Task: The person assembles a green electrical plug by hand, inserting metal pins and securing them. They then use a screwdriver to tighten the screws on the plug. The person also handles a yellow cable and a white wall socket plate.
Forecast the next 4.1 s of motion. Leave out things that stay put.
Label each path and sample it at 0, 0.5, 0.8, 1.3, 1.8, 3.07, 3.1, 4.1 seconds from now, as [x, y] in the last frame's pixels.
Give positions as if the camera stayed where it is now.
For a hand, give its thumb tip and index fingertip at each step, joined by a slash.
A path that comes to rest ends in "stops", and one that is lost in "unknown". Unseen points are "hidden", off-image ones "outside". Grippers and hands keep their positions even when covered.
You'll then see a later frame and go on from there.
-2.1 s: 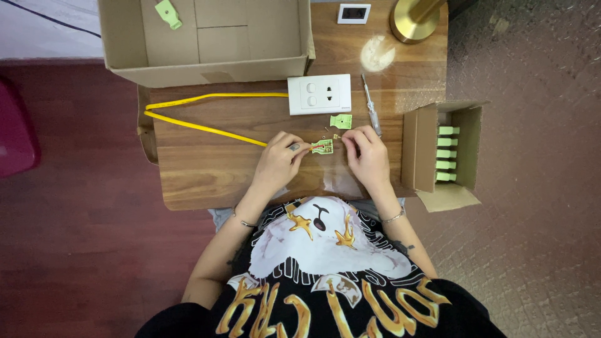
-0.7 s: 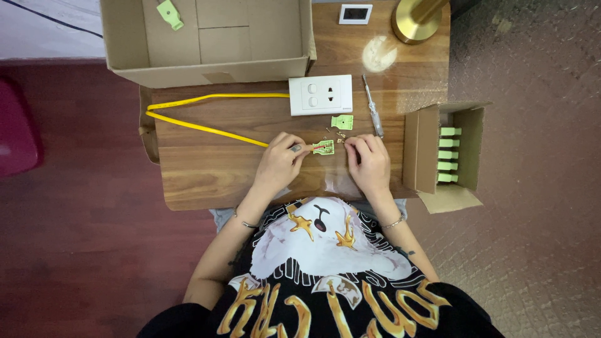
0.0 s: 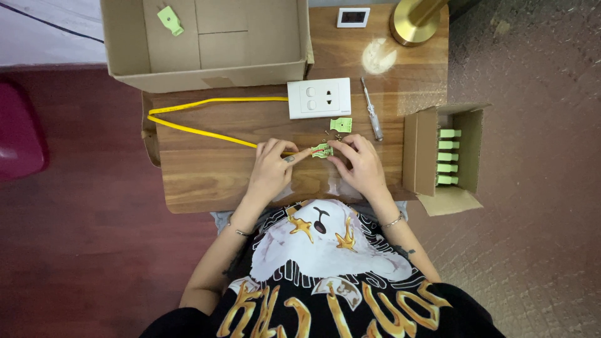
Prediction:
metal plug pin: [339, 137] [339, 137] [339, 137] [339, 137] [340, 140] [334, 153] stops
left hand: [290, 162]/[302, 161] [293, 142]/[303, 136] [308, 129]/[316, 126] [299, 131]/[306, 125] [321, 157]/[320, 142] stops
right hand: [329, 155]/[329, 143] [329, 156]/[330, 143] [329, 156]/[330, 143] [329, 156]/[330, 141] [346, 145]/[345, 143] [345, 143]/[346, 142] [345, 143]/[346, 143] [342, 139]/[341, 133]

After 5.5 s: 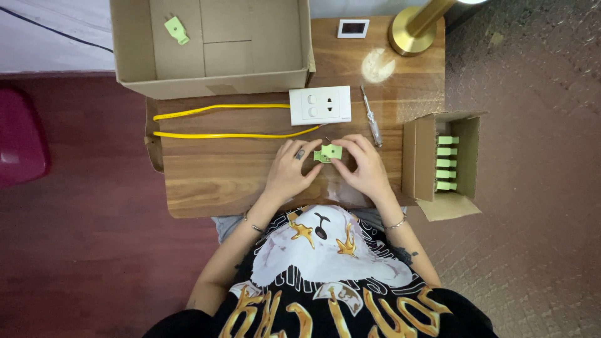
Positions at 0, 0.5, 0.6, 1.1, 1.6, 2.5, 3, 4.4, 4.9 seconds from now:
left hand: [321, 166]/[322, 143] [319, 166]/[321, 143] [319, 166]/[321, 142] [320, 165]/[318, 157] [317, 165]/[315, 162] [318, 150]/[317, 147] [321, 163]/[321, 158] [318, 166]/[320, 164] [318, 165]/[319, 158]
right hand: [331, 160]/[332, 143] [326, 164]/[326, 149] [326, 164]/[326, 149] [326, 166]/[325, 155] [328, 165]/[330, 160] [329, 165]/[332, 160] [329, 166]/[331, 159] stops

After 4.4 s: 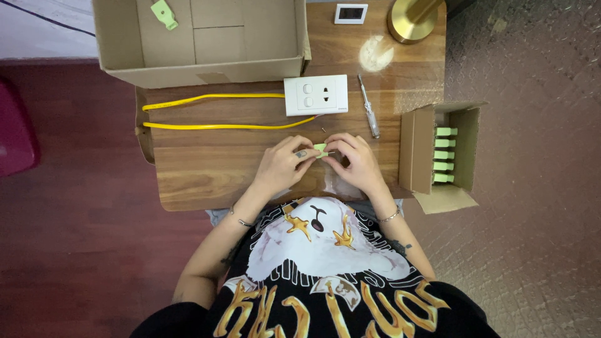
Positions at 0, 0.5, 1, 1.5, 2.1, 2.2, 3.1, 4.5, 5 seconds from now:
left hand: [314, 158]/[316, 156] [314, 157]/[315, 150] [316, 146]/[315, 145] [313, 145]/[317, 143] [307, 145]/[307, 142] [306, 143]/[308, 138] [320, 152]/[320, 148] [312, 155]/[320, 151] [315, 155]/[317, 154]
right hand: [323, 158]/[325, 151] [324, 159]/[324, 148] [328, 145]/[329, 142] [329, 155]/[331, 146] stops

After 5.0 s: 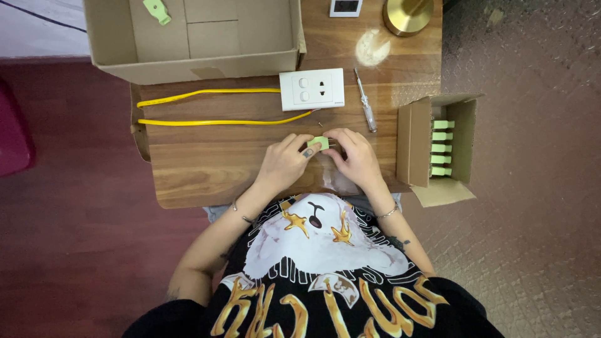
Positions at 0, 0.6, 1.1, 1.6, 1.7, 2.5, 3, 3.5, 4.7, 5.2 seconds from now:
green plug base half: [319, 143] [320, 143] [321, 143] [320, 143] [319, 142] [309, 129] [313, 132] [312, 128] [308, 122] [308, 122]
green plug cover half: [319, 143] [320, 143] [321, 143] [320, 143] [319, 142] [309, 128] [313, 131] [312, 128] [309, 121] [309, 122]
clear-handled screwdriver: [365, 101] [365, 101] [365, 101] [365, 101] [365, 101] [365, 101] [365, 101] [363, 99] [350, 140] [347, 142]
metal plug pin: [333, 146] [334, 145] [334, 145] [331, 143] [331, 143] [315, 112] [323, 115] [320, 113] [314, 105] [314, 107]
metal plug pin: hidden hidden hidden hidden [330, 136] [309, 112] [316, 113] [313, 112] [308, 104] [309, 107]
left hand: [312, 150]/[314, 149] [311, 151]/[315, 148] [312, 150]/[315, 146] [310, 151]/[316, 146] [310, 151]/[317, 144] [300, 134]/[307, 126] [305, 135]/[313, 129] [303, 132]/[311, 126] [302, 126]/[307, 119] [304, 129]/[307, 119]
right hand: [324, 150]/[325, 136] [324, 150]/[325, 135] [324, 150]/[324, 135] [330, 143]/[329, 132] [336, 132]/[330, 128] [325, 124]/[321, 124] [319, 126]/[317, 127] [357, 114]/[360, 107] [353, 147]/[354, 140] [355, 153]/[358, 144]

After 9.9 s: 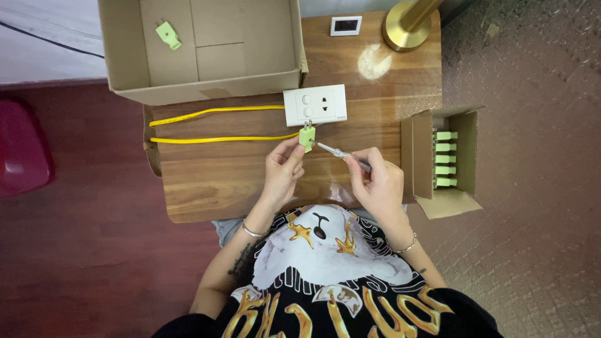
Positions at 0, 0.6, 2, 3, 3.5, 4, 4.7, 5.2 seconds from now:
green plug base half: [306, 139] [306, 139] [315, 140] [475, 132] hidden hidden [446, 127] [446, 127]
green plug cover half: [307, 138] [307, 139] [315, 140] [475, 132] hidden hidden [446, 127] [446, 127]
clear-handled screwdriver: [345, 157] [343, 157] [365, 132] [362, 122] stops
green two-pin plug: [168, 35] [168, 35] [168, 35] [168, 35] [168, 35] [168, 35] [179, 45] [216, 9]
left hand: [303, 146]/[304, 135] [303, 146]/[304, 136] [311, 148]/[317, 135] [458, 129]/[465, 126] [450, 125]/[454, 129] [457, 128]/[460, 135] [166, 27]/[148, 12] [221, 14]/[212, 6]
right hand: [348, 161]/[354, 160] [348, 164]/[349, 160] [369, 139]/[378, 143] [364, 136]/[377, 134] [365, 127]/[375, 127] [362, 136]/[370, 139] stops

